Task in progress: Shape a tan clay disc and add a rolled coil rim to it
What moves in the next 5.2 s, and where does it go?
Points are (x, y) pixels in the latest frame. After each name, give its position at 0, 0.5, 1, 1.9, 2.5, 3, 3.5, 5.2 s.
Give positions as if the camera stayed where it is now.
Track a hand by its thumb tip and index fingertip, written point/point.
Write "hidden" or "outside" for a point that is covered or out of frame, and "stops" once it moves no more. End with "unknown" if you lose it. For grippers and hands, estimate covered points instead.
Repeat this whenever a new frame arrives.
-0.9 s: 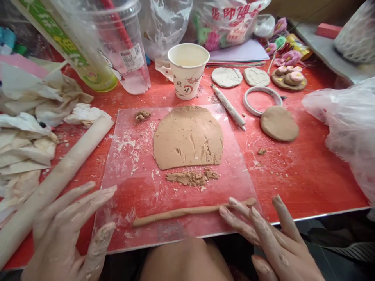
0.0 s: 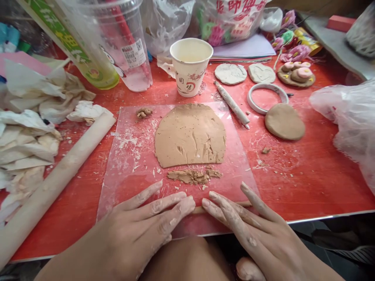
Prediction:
rolled tan clay coil: (197, 210) (199, 220) (198, 214) (195, 206) (195, 206) (193, 217) (192, 216) (199, 217)
left hand: (155, 238)/(189, 221) (161, 259)/(185, 218) (143, 278)/(166, 219) (164, 236)/(180, 211) (157, 237)/(177, 206) (142, 251)/(159, 217) (126, 227)/(144, 212) (153, 221)/(165, 205)
right hand: outside/(224, 214) outside/(221, 216) (247, 274)/(229, 216) (223, 279)/(205, 209) (232, 274)/(220, 207) (239, 279)/(225, 212) (247, 213)/(236, 192) unknown

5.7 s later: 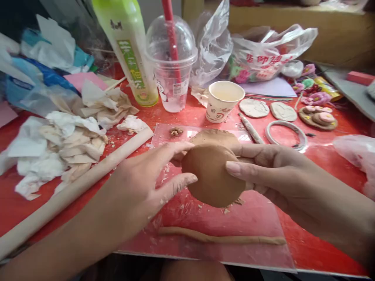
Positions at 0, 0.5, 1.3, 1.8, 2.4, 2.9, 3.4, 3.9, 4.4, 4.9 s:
rolled tan clay coil: (220, 240) (220, 240) (220, 240) (217, 240) (175, 159) (166, 166) stops
small tan clay disc: (213, 175) (154, 187) (164, 190) stops
left hand: (193, 169)/(193, 144) (136, 196)/(148, 182) (163, 234)/(167, 185) (187, 242)/(191, 229) (142, 183)/(146, 167) (142, 181)/(143, 169) (142, 184)/(141, 173) (129, 200)/(129, 180) (130, 199)/(124, 203) (131, 199)/(124, 201)
right hand: (224, 168)/(209, 173) (172, 206)/(151, 193) unknown

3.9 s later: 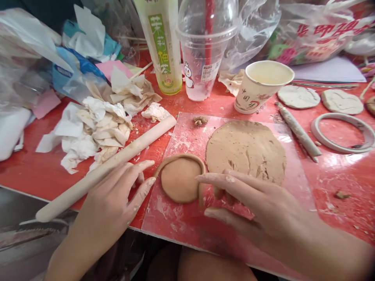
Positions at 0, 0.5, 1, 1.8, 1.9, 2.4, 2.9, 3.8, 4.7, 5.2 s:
rolled tan clay coil: (185, 156) (185, 156) (185, 156) (186, 156) (186, 156) (185, 156) (193, 159) (186, 156) stops
left hand: (151, 184)/(151, 166) (151, 184)/(145, 187) (152, 184)/(146, 185) (161, 185)/(153, 195) (158, 181)/(153, 190) (170, 192)/(172, 154) (174, 185)/(181, 152) (160, 187)/(168, 155) (173, 157)/(176, 156) (170, 158)/(172, 157)
right hand: (209, 203)/(200, 181) (211, 204)/(204, 204) (225, 204)/(220, 205) (205, 209)/(191, 201) (209, 202)/(194, 194) (207, 173)/(190, 148) (208, 175)/(188, 149) (216, 185)/(197, 153) (207, 188)/(194, 156) (211, 191)/(195, 160)

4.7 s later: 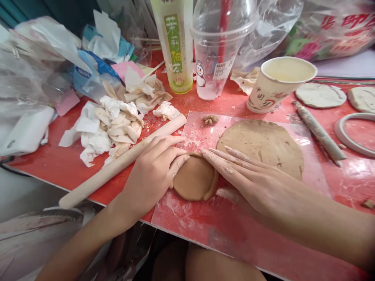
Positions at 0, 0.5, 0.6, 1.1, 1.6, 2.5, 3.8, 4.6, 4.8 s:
rolled tan clay coil: (196, 154) (196, 154) (196, 154) (196, 155) (199, 156) (214, 182) (225, 170) outside outside
small tan clay disc: (194, 178) (194, 178) (194, 178) (194, 178) (194, 178) (200, 180) (213, 183) (320, 251) (320, 251)
left hand: (183, 155)/(186, 154) (181, 156)/(182, 154) (172, 156)/(180, 149) (166, 202)/(172, 170) (181, 180)/(190, 154) (197, 180)/(216, 155) (216, 177)/(232, 155) (296, 231)/(298, 201) (271, 217)/(284, 196)
right hand: (218, 187)/(204, 154) (222, 190)/(206, 158) (225, 191)/(207, 159) (223, 202)/(212, 166) (227, 189)/(212, 155) (248, 199)/(225, 157) (288, 210)/(267, 166) outside outside

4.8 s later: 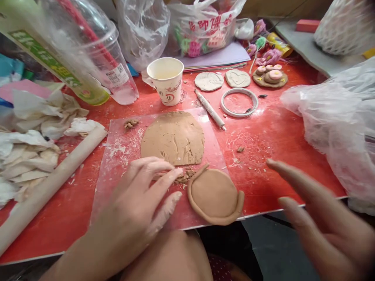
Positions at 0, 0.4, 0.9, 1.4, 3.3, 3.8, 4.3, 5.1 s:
left hand: (173, 190)/(181, 170) (192, 187)/(202, 167) (205, 170)/(208, 165) (215, 167)/(213, 169) (184, 226)/(187, 178) (177, 229)/(185, 193) (195, 183)/(198, 166) (206, 175)/(209, 162)
right hand: (271, 212)/(269, 177) (235, 221)/(247, 194) (227, 221)/(250, 195) (234, 225)/(248, 196) unknown

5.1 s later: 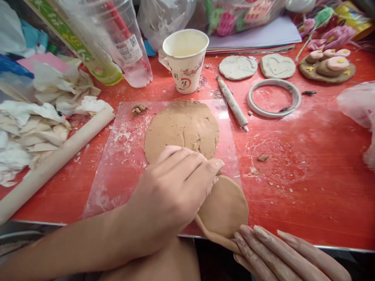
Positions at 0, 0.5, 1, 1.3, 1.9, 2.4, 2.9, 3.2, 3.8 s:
rolled tan clay coil: (208, 233) (190, 240) (123, 201) (98, 189) (112, 161) (120, 159) (142, 201) (142, 204) (135, 198)
left hand: (212, 182)/(219, 168) (174, 201)/(184, 182) unknown

